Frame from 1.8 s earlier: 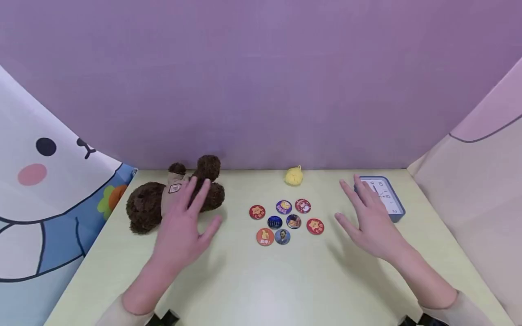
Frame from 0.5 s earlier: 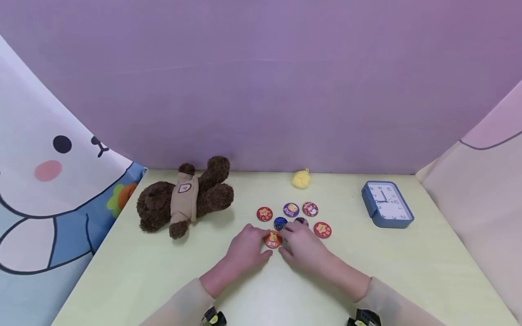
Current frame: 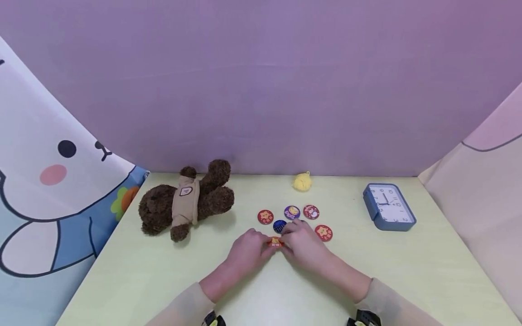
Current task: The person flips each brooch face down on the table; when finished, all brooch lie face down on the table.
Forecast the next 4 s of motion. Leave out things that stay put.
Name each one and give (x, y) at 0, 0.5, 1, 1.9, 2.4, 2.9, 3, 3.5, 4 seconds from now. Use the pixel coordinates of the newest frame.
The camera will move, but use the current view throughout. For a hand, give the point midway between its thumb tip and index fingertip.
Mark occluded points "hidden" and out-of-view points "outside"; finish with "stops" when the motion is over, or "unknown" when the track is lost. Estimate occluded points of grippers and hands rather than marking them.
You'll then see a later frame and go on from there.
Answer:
orange round brooch: (276, 242) (275, 240) (274, 242) (270, 250) stops
left hand: (272, 247) (269, 237) (269, 243) (266, 253) (277, 245) (284, 240) (286, 239) (287, 232) (295, 234)
right hand: (277, 245) (277, 235) (273, 245) (270, 254) (297, 236) (293, 240) (293, 240) (293, 232) (296, 229)

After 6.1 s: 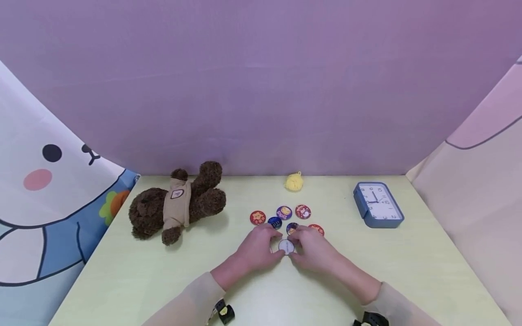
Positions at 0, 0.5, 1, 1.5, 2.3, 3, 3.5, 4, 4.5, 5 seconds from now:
red star brooch: (258, 217) (258, 217) (257, 218) (258, 218) (261, 214) (261, 220) (260, 224) (258, 231) stops
left hand: (281, 244) (256, 220) (253, 220) (255, 221) (255, 214) (255, 221) (255, 227) (255, 236) (253, 237) (264, 224)
right hand: (287, 247) (271, 226) (261, 220) (261, 223) (261, 215) (263, 217) (262, 227) (260, 235) (259, 237) (278, 218)

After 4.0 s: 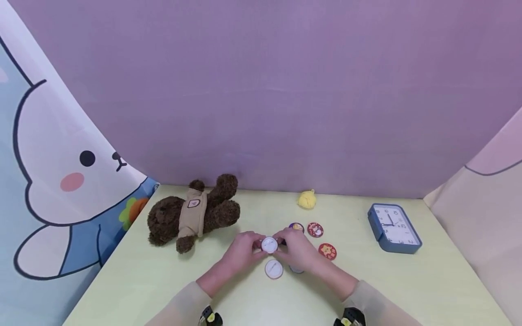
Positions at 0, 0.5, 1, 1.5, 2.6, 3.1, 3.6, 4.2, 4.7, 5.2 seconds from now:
dark blue brooch: (286, 238) (286, 238) (286, 238) (286, 238) (288, 228) (287, 232) (285, 234) (285, 236) (286, 239) (286, 241)
left hand: (266, 249) (264, 250) (275, 237) (282, 238) (283, 225) (284, 232) (283, 235) (283, 236) (283, 240) (283, 242)
right hand: (271, 248) (270, 250) (290, 232) (293, 242) (292, 227) (290, 229) (288, 235) (288, 238) (288, 241) (288, 243)

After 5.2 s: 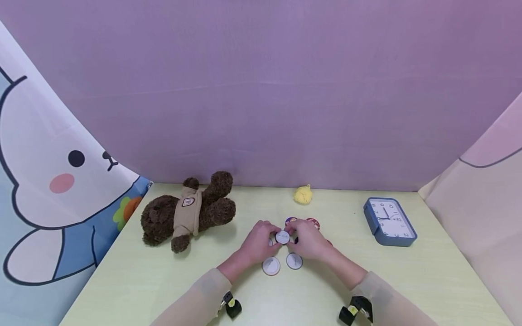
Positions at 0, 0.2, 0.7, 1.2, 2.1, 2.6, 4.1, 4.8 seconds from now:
left hand: (279, 239) (280, 239) (292, 238) (297, 244) (300, 234) (303, 236) (302, 244) (318, 244)
right hand: (285, 240) (286, 238) (303, 236) (305, 246) (307, 235) (308, 233) (304, 246) (330, 238)

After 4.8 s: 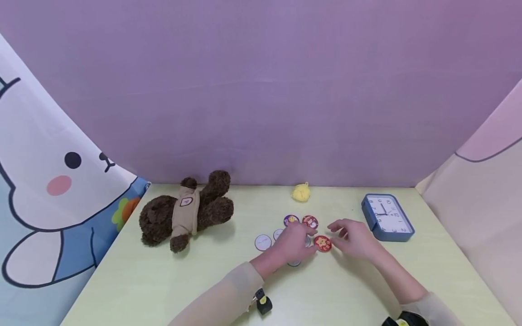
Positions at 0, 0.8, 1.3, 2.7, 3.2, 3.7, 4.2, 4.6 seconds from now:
left hand: (316, 241) (322, 242) (319, 236) (320, 242) (320, 249) (320, 252) (308, 224) (308, 224)
right hand: (328, 235) (328, 242) (329, 237) (327, 242) (325, 250) (324, 253) (323, 230) (314, 226)

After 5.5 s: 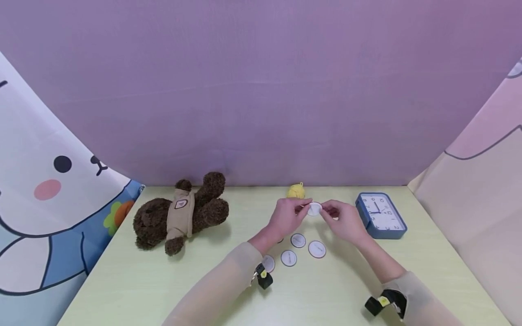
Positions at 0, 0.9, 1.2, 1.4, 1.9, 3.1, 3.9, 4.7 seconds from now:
red and white cartoon brooch: (314, 209) (315, 220) (315, 223) (315, 226) (314, 229) hidden hidden hidden
left hand: (311, 204) (312, 219) (313, 225) (312, 230) (309, 225) (287, 209) (292, 218) (291, 223)
right hand: (319, 211) (319, 218) (318, 224) (318, 228) (318, 228) (297, 215) (299, 215) (297, 222)

